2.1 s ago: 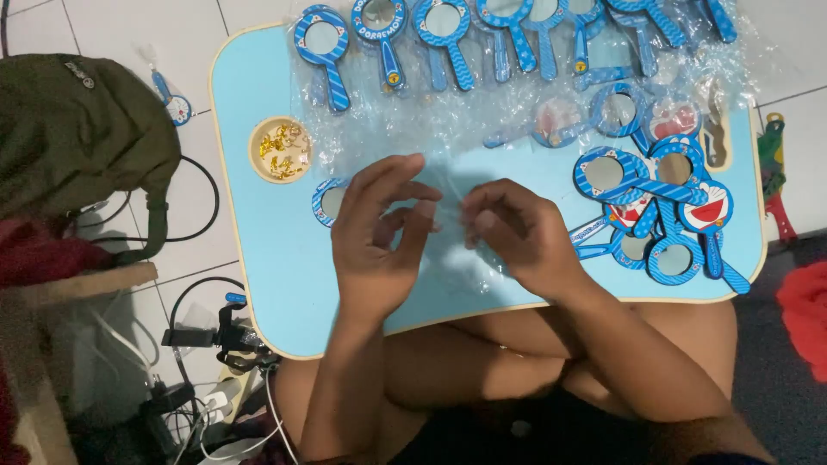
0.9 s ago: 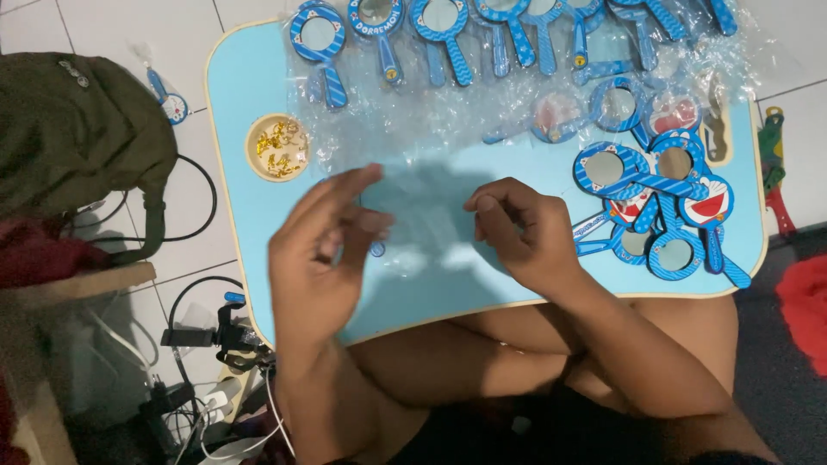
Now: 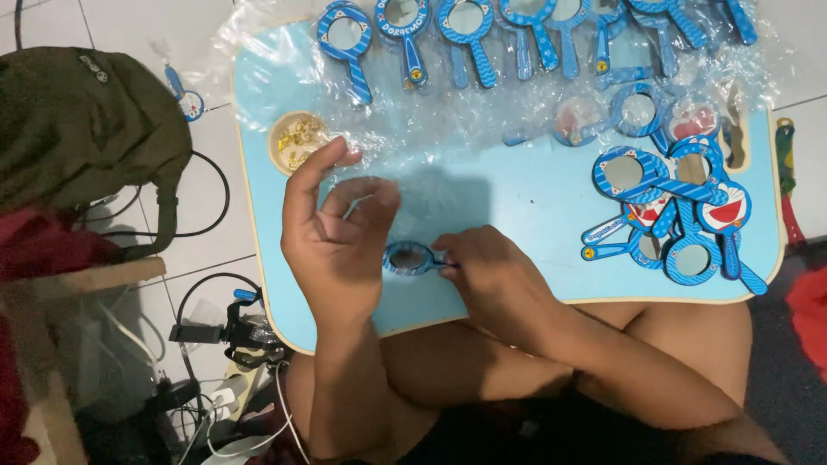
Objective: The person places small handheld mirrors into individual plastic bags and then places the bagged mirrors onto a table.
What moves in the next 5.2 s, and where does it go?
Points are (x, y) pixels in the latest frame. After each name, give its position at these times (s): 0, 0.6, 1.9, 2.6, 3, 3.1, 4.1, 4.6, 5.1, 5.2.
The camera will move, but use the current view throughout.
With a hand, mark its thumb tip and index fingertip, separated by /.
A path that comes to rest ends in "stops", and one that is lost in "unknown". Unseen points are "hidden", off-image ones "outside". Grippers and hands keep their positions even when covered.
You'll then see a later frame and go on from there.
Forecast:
blue striped hand mirror: (415, 260) (468, 216) (452, 180) (458, 172) (463, 170) (460, 170) (364, 161) (468, 168) (512, 127) (467, 155)
clear plastic bag: (304, 110) (312, 123) (429, 157) (464, 192) (472, 197) (472, 197) (418, 198) (479, 213) (511, 179) (479, 206)
left hand: (394, 200)/(341, 149) (401, 195)/(342, 141) (473, 244)/(358, 137) (474, 245)/(469, 214) (467, 225)/(474, 220) (465, 227)/(474, 222) (398, 180)/(422, 195) (472, 220)/(467, 202) (495, 250)/(466, 182) (492, 229)/(478, 205)
right hand: (446, 272)/(436, 246) (493, 246)/(491, 241) (492, 251)/(494, 210) (488, 249)/(493, 226) (488, 250)/(496, 227) (493, 248)/(498, 225) (509, 220)/(500, 195) (488, 230)/(496, 219) (515, 206)/(516, 192) (489, 226)/(492, 211)

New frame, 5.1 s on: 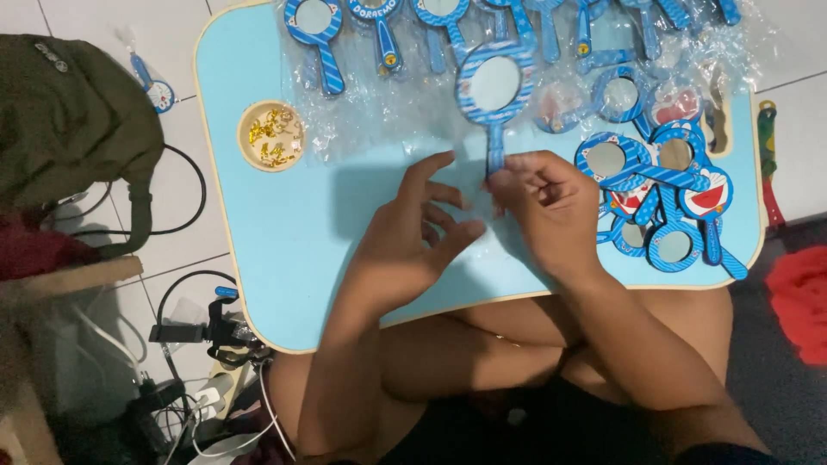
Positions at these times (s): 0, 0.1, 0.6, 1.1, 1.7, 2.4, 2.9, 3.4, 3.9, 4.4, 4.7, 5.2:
blue striped hand mirror: (495, 98) (447, 130) (470, 145) outside outside stops
clear plastic bag: (495, 155) (462, 185) (478, 198) (636, 53) (615, 26) stops
blue hand mirror in clear bag: (319, 36) (319, 36) (319, 36) (319, 36) (319, 36) (329, 83) (420, 174) (415, 188) (411, 183) (414, 184) (413, 190) (422, 187)
gold twist tie: hidden hidden hidden hidden hidden hidden hidden hidden hidden hidden (221, 135) (323, 175)
left hand: (479, 232)/(447, 160) (475, 209)/(460, 184) (478, 197)/(473, 198) (517, 252)/(519, 205) (359, 142)/(322, 102) (346, 183)/(329, 189) (443, 332)/(444, 289) (255, 140)/(239, 118) (265, 118)/(255, 101) (243, 110)/(240, 111) (206, 141)/(210, 131) (309, 169)/(320, 166)
right hand: (500, 185)/(501, 169) (474, 206)/(476, 190) (485, 217)/(484, 187) (658, 24)/(686, 9) outside (479, 199)/(467, 182) (432, 216)/(421, 209) (433, 232)/(424, 216) (431, 231)/(419, 214) (433, 231)/(419, 214) (432, 232)/(418, 214) (437, 234)/(429, 216)

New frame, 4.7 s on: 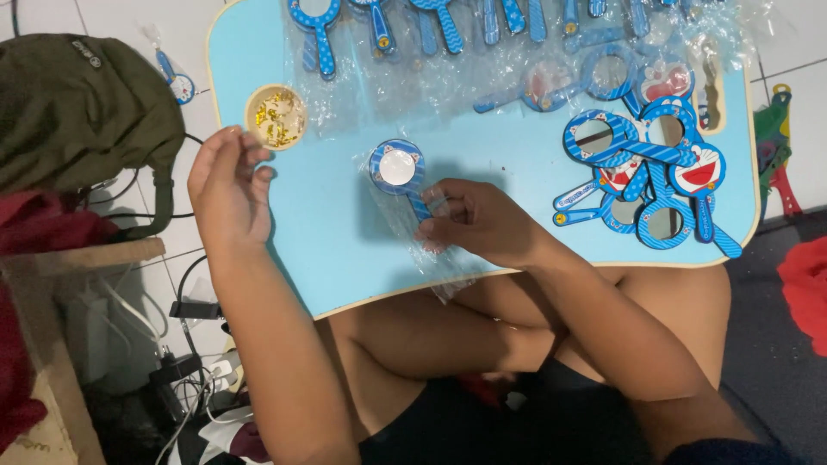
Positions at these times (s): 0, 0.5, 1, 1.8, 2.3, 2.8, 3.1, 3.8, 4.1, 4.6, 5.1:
blue hand mirror in clear bag: (404, 181) (413, 177) (393, 184) (393, 184) (393, 184) (364, 184) (392, 221) (433, 249) (447, 255) (436, 258) (444, 230)
gold twist tie: (243, 133) (323, 165) (416, 165) (429, 182) (453, 161) (457, 158) (458, 161) (462, 169) stops
left hand: (230, 138)/(235, 130) (312, 160)/(322, 157) (412, 171)/(424, 165) (258, 131)/(261, 132) (383, 196)/(417, 184) (432, 207)/(431, 209) (416, 181)/(405, 169) (468, 210)/(460, 203) (477, 210)/(478, 202) (479, 224)/(473, 216) (490, 218)/(479, 216)
right hand: (428, 225)/(417, 209) (432, 226)/(426, 210) (444, 192)/(448, 158) (439, 188)/(432, 181) (457, 172)/(454, 162) (470, 163)/(461, 154) (474, 161)/(461, 147) (489, 221)/(488, 182) (490, 206)/(494, 203) (495, 221)/(490, 214) (500, 220)/(489, 206)

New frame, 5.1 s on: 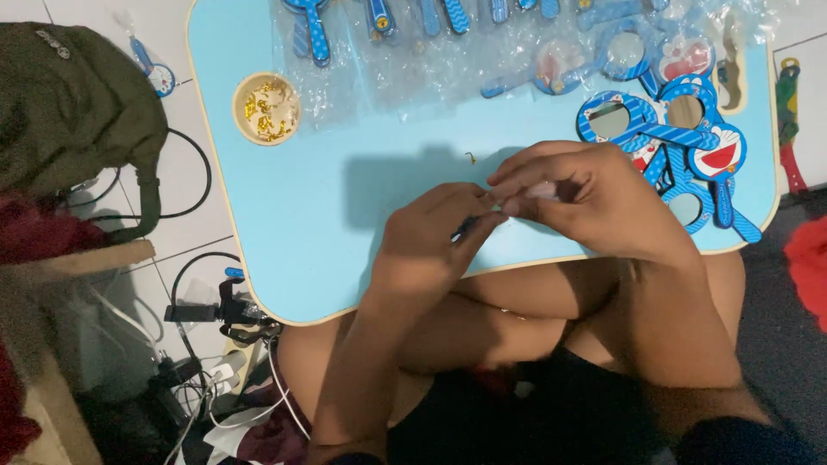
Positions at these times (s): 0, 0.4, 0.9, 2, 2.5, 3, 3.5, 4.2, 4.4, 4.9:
blue hand mirror in clear bag: (460, 235) (462, 233) (450, 275) (431, 216) (440, 226) (437, 215) (427, 208) (432, 205) (438, 239) (438, 240)
gold twist tie: (470, 158) (470, 158) (470, 158) hidden (476, 162) (470, 180) (471, 182) hidden hidden hidden
left hand: (503, 212)/(489, 209) (494, 206)/(491, 203) (492, 223)/(497, 214) (435, 152)/(441, 151) (453, 168)/(458, 165) (464, 174)/(463, 148) (472, 187)/(471, 156) (469, 171)/(458, 153) (459, 180)/(459, 169) (466, 189)/(468, 173)
right hand: (511, 211)/(499, 196) (511, 201)/(502, 204) (518, 205)/(510, 208) (471, 157)/(468, 154) (499, 158)/(494, 133) (494, 162)/(495, 145) (485, 183)/(485, 167) (491, 163)/(482, 160) (482, 176)/(481, 174) (486, 184)/(496, 189)

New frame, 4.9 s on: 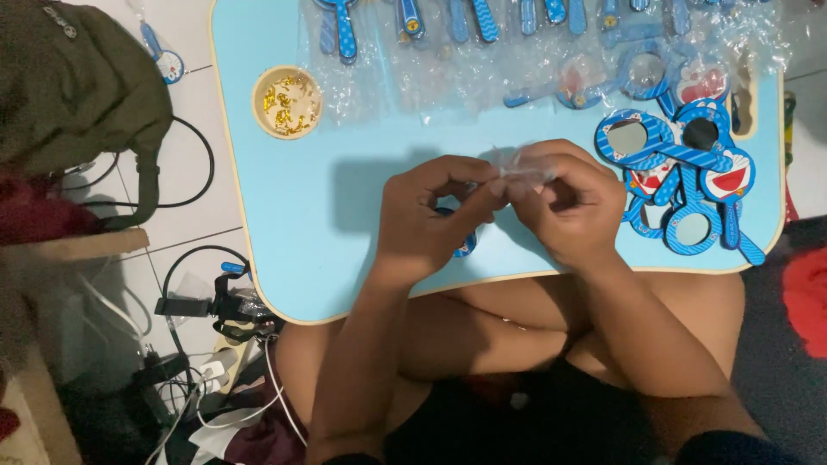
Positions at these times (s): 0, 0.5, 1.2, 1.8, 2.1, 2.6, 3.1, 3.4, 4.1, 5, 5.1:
blue hand mirror in clear bag: (461, 234) (464, 254) (460, 263) (457, 268) (460, 257) (463, 213) (458, 205) (462, 212) (492, 235) (538, 247) (526, 239)
gold twist tie: hidden (521, 207) (525, 210) (514, 221) (515, 211) (515, 195) (515, 176) (517, 176) hidden hidden hidden
left hand: (496, 183)/(496, 168) (508, 211)/(518, 204) (509, 215)/(514, 200) (504, 221)/(509, 212) (504, 219)/(506, 216) (502, 178)/(514, 162) (512, 184)/(501, 151) (518, 181)/(507, 149) (536, 187)/(521, 153) (531, 179)/(524, 168) (553, 179)/(533, 116)
right hand: (513, 181)/(521, 187) (529, 214)/(535, 204) (534, 212)/(547, 195) (512, 219)/(547, 224) (511, 220)/(530, 223) (517, 174)/(523, 179) (509, 183)/(514, 174) (511, 180)/(511, 173) (516, 181)/(522, 180) (505, 195)/(508, 201) (514, 182)/(517, 188)

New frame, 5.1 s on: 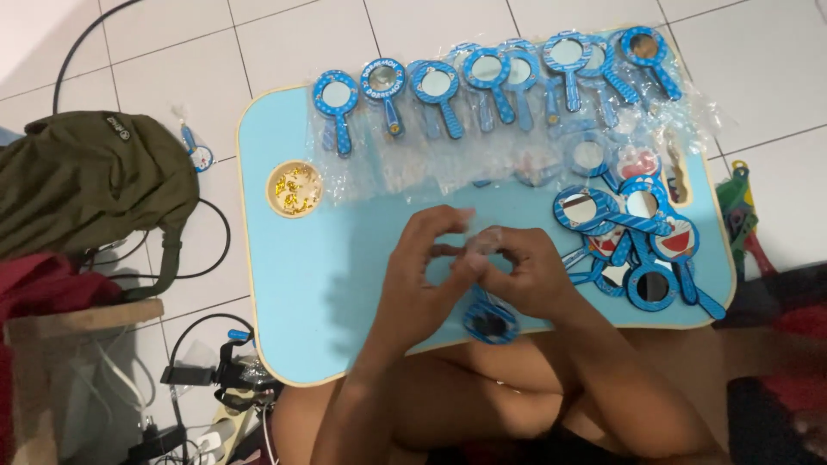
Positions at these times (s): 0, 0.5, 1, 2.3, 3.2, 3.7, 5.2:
blue hand mirror in clear bag: (488, 311) (484, 298) (463, 274) (438, 260) (327, 245) (326, 262) (326, 262)
gold twist tie: hidden hidden (482, 219) (477, 218) (341, 307) (346, 318) (346, 318)
left hand: (486, 255)/(471, 214) (488, 259)/(492, 260) (478, 247)/(478, 238) (476, 267)/(440, 216) (319, 212)/(321, 195) (277, 197)/(276, 183) (271, 185)/(274, 184)
right hand: (467, 261)/(473, 267) (495, 234)/(491, 243) (485, 228)/(482, 221) (481, 227)/(475, 222) (485, 209)/(479, 191) (474, 226)/(473, 212) (469, 225)/(464, 219)

